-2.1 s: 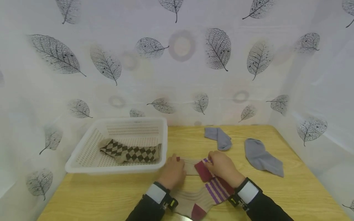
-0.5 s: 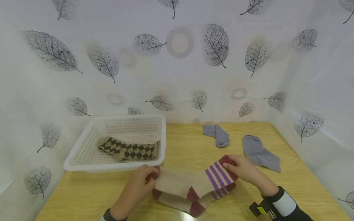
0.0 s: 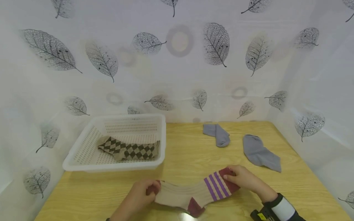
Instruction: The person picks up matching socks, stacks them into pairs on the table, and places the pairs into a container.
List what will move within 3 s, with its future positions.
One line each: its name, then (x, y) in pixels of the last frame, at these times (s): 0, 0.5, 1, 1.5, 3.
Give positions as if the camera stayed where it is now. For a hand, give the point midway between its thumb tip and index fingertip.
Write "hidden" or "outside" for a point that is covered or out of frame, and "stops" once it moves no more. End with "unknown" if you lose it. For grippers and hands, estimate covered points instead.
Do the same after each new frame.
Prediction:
beige sock with purple stripes: (195, 193) (195, 193) (194, 193) (193, 193) (124, 142)
beige sock with purple stripes: (194, 208) (194, 208) (194, 208) (187, 206) (120, 150)
left hand: (157, 194) (159, 183) (160, 187) (159, 187) (93, 116)
right hand: (224, 176) (223, 176) (225, 179) (223, 175) (158, 138)

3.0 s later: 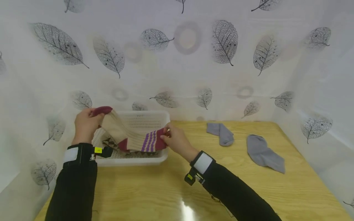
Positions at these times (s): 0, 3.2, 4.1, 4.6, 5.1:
gray sock: (222, 132) (200, 166) (205, 165) (205, 166) (207, 164)
left hand: (99, 112) (193, 168) (179, 172) (189, 177) (185, 171)
right hand: (162, 135) (202, 163) (225, 161) (217, 156) (223, 158)

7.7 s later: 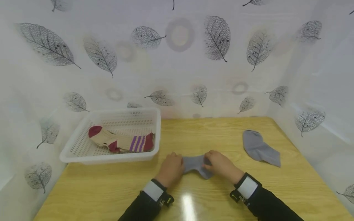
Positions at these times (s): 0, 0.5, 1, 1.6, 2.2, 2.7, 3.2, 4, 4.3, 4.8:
gray sock: (259, 149) (259, 149) (259, 149) (259, 149) (253, 144) (250, 150) (237, 147) (212, 143) (198, 153) (199, 157)
left hand: (181, 165) (182, 167) (181, 164) (179, 170) (178, 169) (179, 169) (178, 168) (186, 154) (185, 149) (182, 145)
right hand: (204, 164) (204, 170) (206, 165) (211, 166) (256, 147) (251, 151) unknown

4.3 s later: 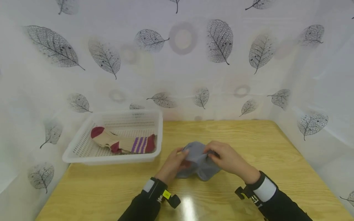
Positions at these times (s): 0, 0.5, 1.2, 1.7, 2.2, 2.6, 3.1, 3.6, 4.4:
gray sock: (198, 171) (198, 171) (198, 171) (198, 171) (198, 171) (198, 171) (197, 165) (197, 166) (184, 142)
gray sock: (200, 155) (201, 159) (201, 160) (197, 164) (196, 164) (195, 165) (195, 165) (195, 166) (183, 142)
left hand: (187, 151) (183, 147) (178, 158) (171, 161) (171, 166) (170, 168) (169, 168) (170, 167) (156, 139)
right hand: (207, 154) (211, 160) (222, 151) (216, 155) (215, 155) (214, 156) (219, 161) (219, 161) (209, 134)

